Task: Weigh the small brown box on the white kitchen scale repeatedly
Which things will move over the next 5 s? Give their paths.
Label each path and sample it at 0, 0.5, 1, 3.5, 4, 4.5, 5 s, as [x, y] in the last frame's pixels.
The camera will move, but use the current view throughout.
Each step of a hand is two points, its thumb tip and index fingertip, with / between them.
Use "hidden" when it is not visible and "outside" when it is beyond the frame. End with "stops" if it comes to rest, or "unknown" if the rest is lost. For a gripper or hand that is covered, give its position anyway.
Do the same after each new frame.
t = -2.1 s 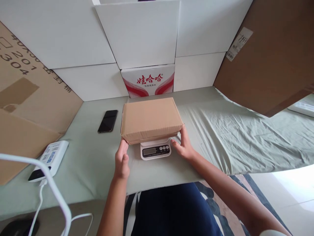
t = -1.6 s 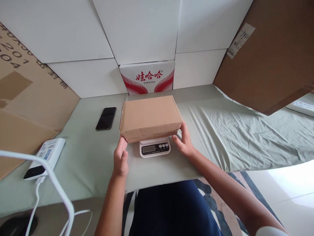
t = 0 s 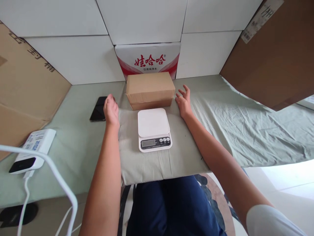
small brown cardboard box: [150, 90] [149, 89] [147, 87] [149, 90] [150, 90] [150, 83] [155, 109]
left hand: [109, 98]/[113, 93] [126, 101]/[132, 99] [121, 118]/[124, 104] [129, 100]/[132, 102] [123, 100]/[128, 98] [128, 107]/[132, 100] [132, 143]/[130, 123]
right hand: [177, 96]/[183, 85] [167, 100]/[167, 86] [173, 112]/[176, 89] [166, 102]/[170, 85] [170, 103]/[174, 86] [167, 106]/[174, 85] [176, 130]/[184, 107]

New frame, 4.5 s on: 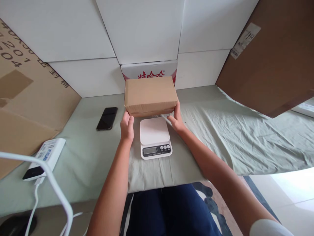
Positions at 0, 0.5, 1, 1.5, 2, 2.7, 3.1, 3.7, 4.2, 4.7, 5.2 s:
small brown cardboard box: [151, 96] [155, 119] [154, 120] [154, 119] [151, 92] [152, 102] [152, 102] [149, 95] [153, 120] [152, 120] [153, 114]
left hand: [132, 118]/[135, 111] [134, 150]/[133, 132] [132, 149]/[131, 132] [134, 150]/[128, 131] [128, 111]/[131, 104] [124, 113]/[125, 107] [130, 112]/[132, 108] [126, 118]/[128, 109] [127, 152]/[127, 135] [128, 150]/[124, 133] [127, 147]/[122, 128]
right hand: [166, 116]/[172, 97] [175, 138]/[182, 117] [175, 138]/[181, 117] [176, 137]/[184, 116] [169, 110]/[178, 89] [171, 109]/[180, 95] [168, 113]/[172, 97] [165, 116]/[172, 96] [172, 140]/[180, 116] [173, 138]/[182, 115] [176, 133]/[184, 108]

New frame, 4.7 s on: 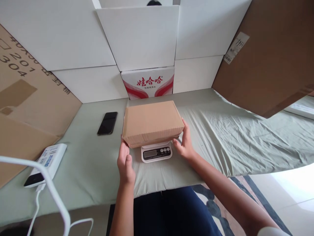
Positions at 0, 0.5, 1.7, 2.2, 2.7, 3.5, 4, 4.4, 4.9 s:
small brown cardboard box: [152, 123] [153, 118] [150, 105] [150, 101] [153, 122] [153, 122] [152, 101] [152, 105] [152, 105]
left hand: [128, 153]/[125, 136] [128, 150]/[122, 132] [125, 116]/[124, 111] [136, 117]/[136, 111] [135, 153]/[129, 137] [136, 152]/[128, 134] [128, 113]/[134, 109] [122, 114]/[128, 111] [128, 114]/[133, 111]
right hand: [173, 140]/[180, 118] [175, 135]/[182, 111] [174, 109]/[181, 98] [165, 115]/[168, 99] [176, 142]/[179, 121] [177, 136]/[181, 114] [170, 107]/[173, 95] [174, 104]/[175, 97] [170, 107]/[170, 100]

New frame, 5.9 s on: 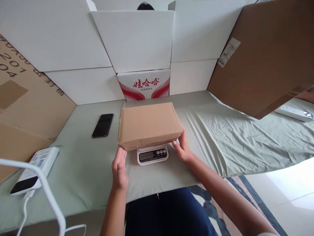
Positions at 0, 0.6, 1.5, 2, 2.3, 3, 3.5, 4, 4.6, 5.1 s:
small brown cardboard box: [149, 125] [147, 126] [147, 107] [148, 107] [148, 106] [147, 124] [147, 125] [147, 125] [148, 106] [147, 108]
left hand: [118, 164]/[123, 141] [115, 159]/[116, 137] [126, 117]/[129, 112] [119, 116]/[127, 112] [125, 117]/[131, 111] [117, 159]/[123, 137] [117, 157]/[124, 136] [114, 157]/[120, 136] [108, 136]/[118, 119] [116, 118]/[130, 114]
right hand: [173, 143]/[176, 123] [177, 135]/[181, 118] [162, 115]/[166, 101] [164, 116]/[168, 100] [162, 116]/[166, 99] [168, 141]/[176, 118] [169, 140]/[174, 118] [174, 134]/[176, 115] [179, 122]/[178, 100] [168, 108]/[164, 100]

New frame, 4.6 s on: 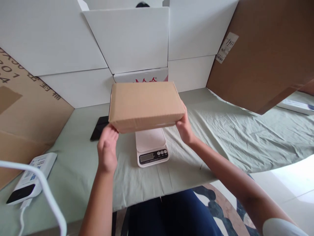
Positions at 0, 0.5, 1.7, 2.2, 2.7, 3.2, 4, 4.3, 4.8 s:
small brown cardboard box: [146, 106] [146, 109] [143, 107] [145, 126] [146, 126] [144, 105] [145, 108] [145, 108] [142, 110]
left hand: [105, 139]/[116, 121] [115, 120]/[128, 116] [111, 134]/[120, 120] [111, 164]/[119, 143] [106, 162]/[112, 140] [111, 127]/[119, 118] [113, 118]/[120, 114] [123, 119]/[129, 115] [115, 145]/[119, 128]
right hand: [179, 121]/[177, 99] [167, 108]/[163, 100] [165, 127]/[166, 106] [171, 144]/[171, 123] [185, 129]/[185, 115] [165, 120]/[168, 101] [166, 114]/[169, 102] [159, 120]/[162, 103] [160, 134]/[165, 111]

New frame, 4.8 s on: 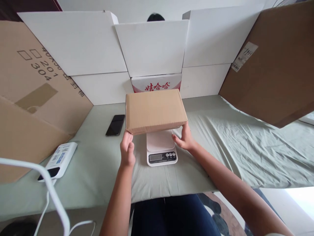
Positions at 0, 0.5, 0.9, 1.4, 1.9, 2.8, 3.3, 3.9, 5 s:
small brown cardboard box: [156, 111] [160, 127] [159, 127] [159, 126] [156, 104] [157, 110] [161, 117] [159, 126] [158, 127]
left hand: [131, 141]/[133, 126] [135, 159]/[136, 139] [134, 154]/[135, 138] [131, 156]/[132, 139] unknown
right hand: [171, 136]/[177, 115] [179, 146]/[183, 127] [178, 146]/[182, 127] [180, 145]/[189, 124] [174, 118]/[178, 103] [172, 124]/[172, 108] [180, 141]/[185, 120] [180, 146]/[183, 125] [183, 141]/[189, 123]

